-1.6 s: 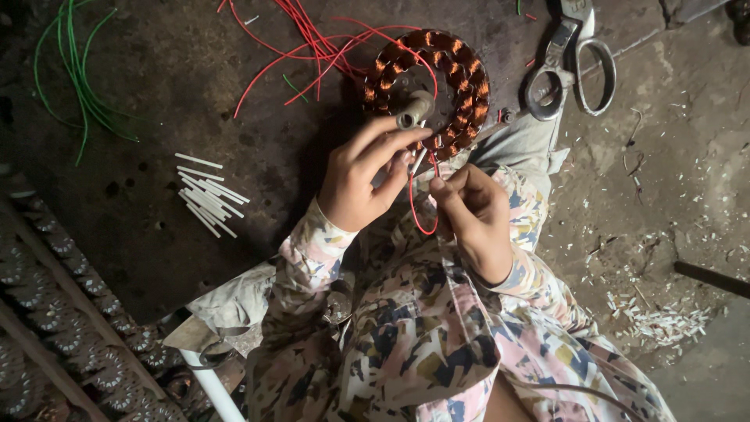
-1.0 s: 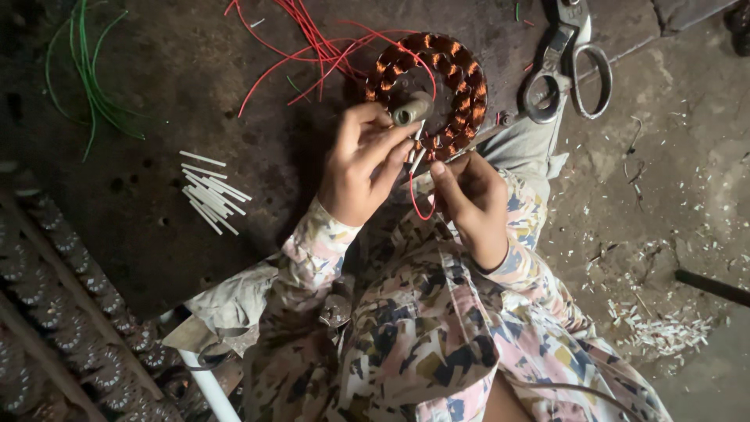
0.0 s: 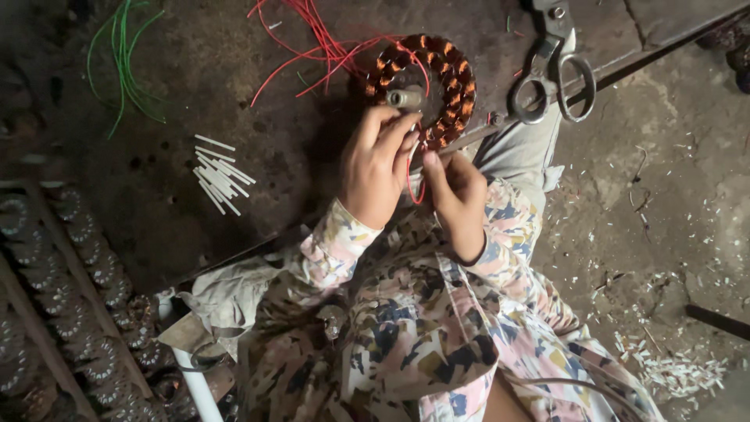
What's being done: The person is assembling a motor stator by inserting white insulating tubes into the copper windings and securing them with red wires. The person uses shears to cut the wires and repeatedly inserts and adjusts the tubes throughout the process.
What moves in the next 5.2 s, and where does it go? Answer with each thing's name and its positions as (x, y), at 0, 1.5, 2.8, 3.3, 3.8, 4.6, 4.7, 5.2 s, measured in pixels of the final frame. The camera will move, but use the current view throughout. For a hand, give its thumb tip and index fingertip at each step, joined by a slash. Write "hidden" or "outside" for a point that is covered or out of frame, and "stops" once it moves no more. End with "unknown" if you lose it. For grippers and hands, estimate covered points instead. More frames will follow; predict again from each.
copper-wound motor stator: (420, 91) (425, 100) (428, 106) (426, 109) (424, 110) (421, 105) stops
red lead wire: (417, 202) (419, 190) (460, 124) (475, 123) (487, 121) (481, 129) stops
white insulating tube: (412, 151) (417, 153) (428, 175) (422, 185) (413, 165) hidden hidden hidden
left hand: (408, 144)/(417, 115) (410, 136)/(411, 122) (413, 171)/(417, 154) (411, 181)/(415, 166) (402, 170)/(402, 157) (403, 172)/(400, 155) (402, 169)/(400, 153) (390, 168)/(397, 152)
right hand: (426, 156)/(428, 174) (456, 152)/(464, 153) (455, 126)/(467, 115) (466, 123)/(478, 122) (511, 103)/(508, 105) (505, 113)/(506, 113) (504, 116)/(505, 116) (505, 117)/(505, 120)

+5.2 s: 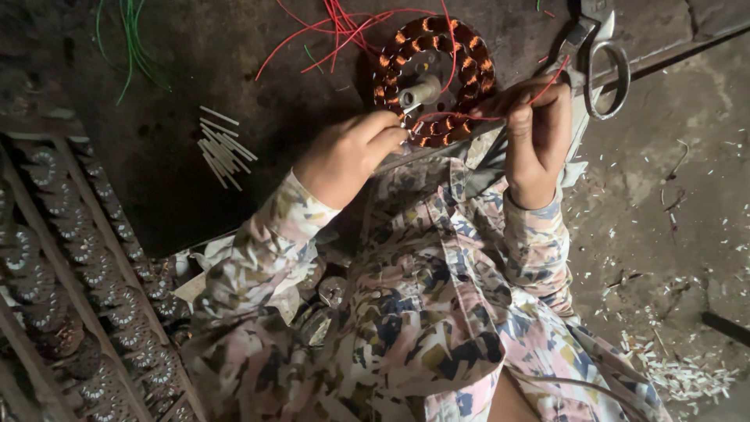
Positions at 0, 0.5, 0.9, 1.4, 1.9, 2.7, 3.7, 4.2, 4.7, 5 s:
copper-wound motor stator: (434, 81) (438, 87) (444, 93) (442, 91) (448, 90) (441, 89) (436, 82) (434, 88) (434, 89) (439, 84)
red lead wire: (498, 117) (506, 112) (515, 103) (521, 100) (534, 102) (535, 98) (507, 119) stops
left hand: (392, 150)/(401, 134) (406, 151)/(401, 139) (398, 157)/(407, 140) (409, 158)/(409, 142) (403, 148)/(413, 133) (407, 141)/(402, 129) (429, 111)/(416, 113) (402, 126)/(405, 102) (410, 130)/(410, 115) (412, 130)/(412, 115)
right hand: (520, 106)/(519, 109) (529, 94)/(527, 97) (542, 72)/(536, 76) (558, 70)/(546, 72) (586, 78)/(584, 58) (592, 73)/(595, 50) (456, 108)/(492, 40) (457, 105)/(485, 39) (461, 104)/(481, 43) (464, 103)/(487, 44)

